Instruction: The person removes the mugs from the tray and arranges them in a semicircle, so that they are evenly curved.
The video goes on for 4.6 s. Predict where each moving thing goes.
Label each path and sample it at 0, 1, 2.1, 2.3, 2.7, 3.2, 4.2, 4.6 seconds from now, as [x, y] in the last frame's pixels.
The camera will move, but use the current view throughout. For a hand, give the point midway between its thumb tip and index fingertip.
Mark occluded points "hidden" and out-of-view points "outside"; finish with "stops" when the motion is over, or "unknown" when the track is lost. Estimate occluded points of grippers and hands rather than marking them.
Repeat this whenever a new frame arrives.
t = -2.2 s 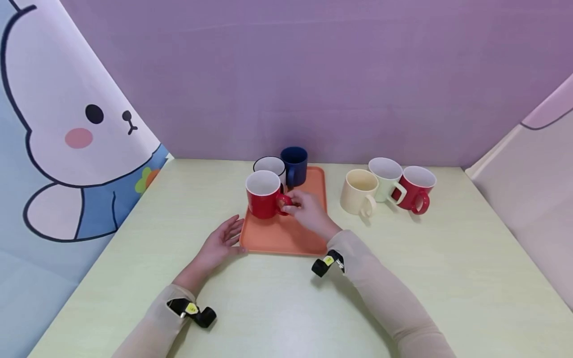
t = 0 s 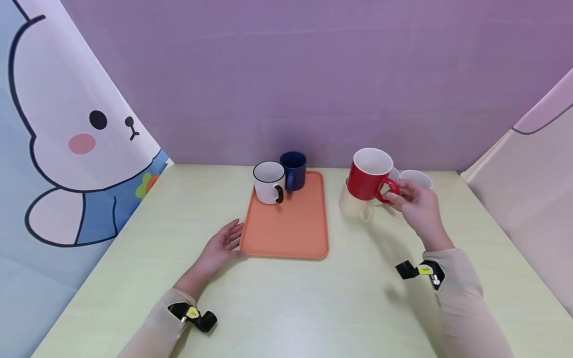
large red mug with white interior: [370, 174] [435, 172] [460, 194] [455, 199] [448, 206] [443, 209] stops
right hand: [387, 190] [449, 191] [471, 211] unknown

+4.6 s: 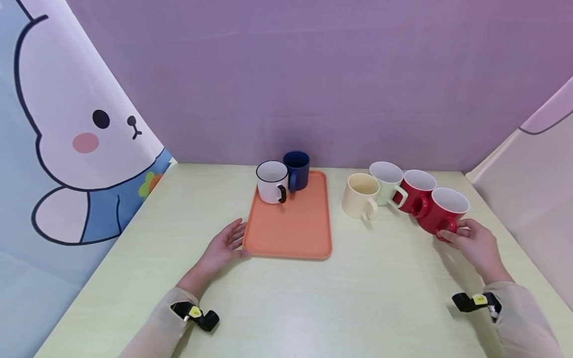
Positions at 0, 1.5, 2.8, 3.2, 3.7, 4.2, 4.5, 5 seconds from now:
right hand: [445, 231] [414, 194] [319, 200] [299, 201] [284, 197] [279, 193] stops

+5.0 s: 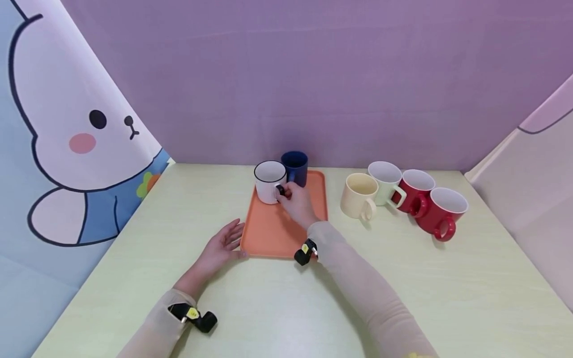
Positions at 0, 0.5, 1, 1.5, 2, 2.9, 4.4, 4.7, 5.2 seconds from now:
white mug with black rim and handle: [270, 182] [264, 191] [268, 198] [282, 198] [300, 199] [341, 207] [433, 237] [454, 247] [474, 255]
right hand: [277, 193] [281, 195] [287, 201] [304, 202] [323, 204] [366, 214] [465, 257] [489, 270] [511, 280]

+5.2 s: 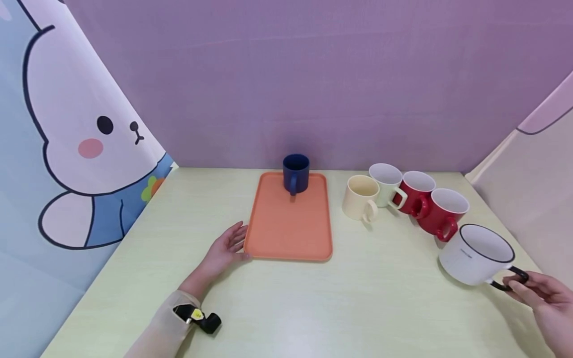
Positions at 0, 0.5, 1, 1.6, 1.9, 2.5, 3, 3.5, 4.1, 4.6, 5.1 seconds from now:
white mug with black rim and handle: [475, 255] [470, 253] [459, 247] [453, 241] [451, 239] stops
right hand: [512, 279] [509, 274] [493, 267] [485, 262] [482, 260] [482, 258] [481, 256] [496, 226] [409, 198] [361, 195] [329, 195]

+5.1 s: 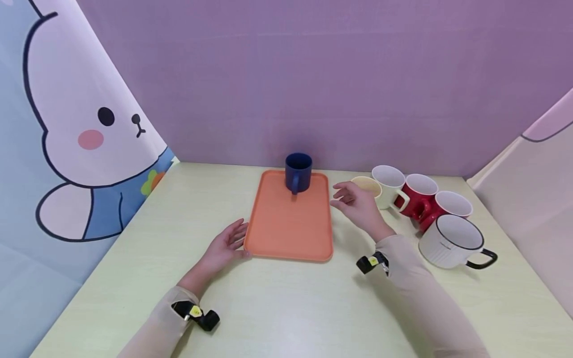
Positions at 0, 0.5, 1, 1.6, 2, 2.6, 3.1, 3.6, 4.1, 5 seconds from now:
dark blue mug: [298, 172] [298, 172] [298, 172] [298, 172] [298, 172] [298, 173] [299, 178] [304, 177] [307, 183] [323, 207]
right hand: [331, 195] [309, 193] [298, 188] [291, 183] [289, 181] [291, 183] [293, 185] [301, 187] [306, 195] [328, 229]

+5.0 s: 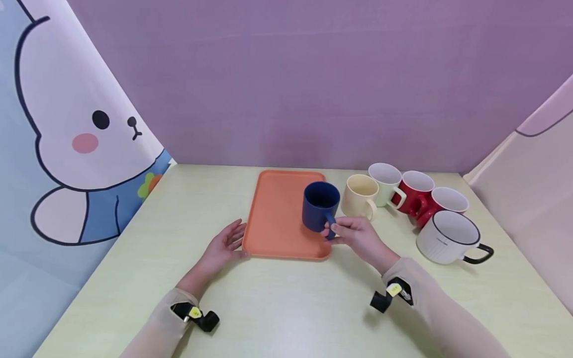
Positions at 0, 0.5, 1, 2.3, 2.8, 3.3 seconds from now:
dark blue mug: [321, 206] [334, 221] [360, 232] [409, 253] [418, 257] [421, 256]
right hand: [326, 227] [344, 244] [375, 257] [433, 282] [444, 287] [447, 285]

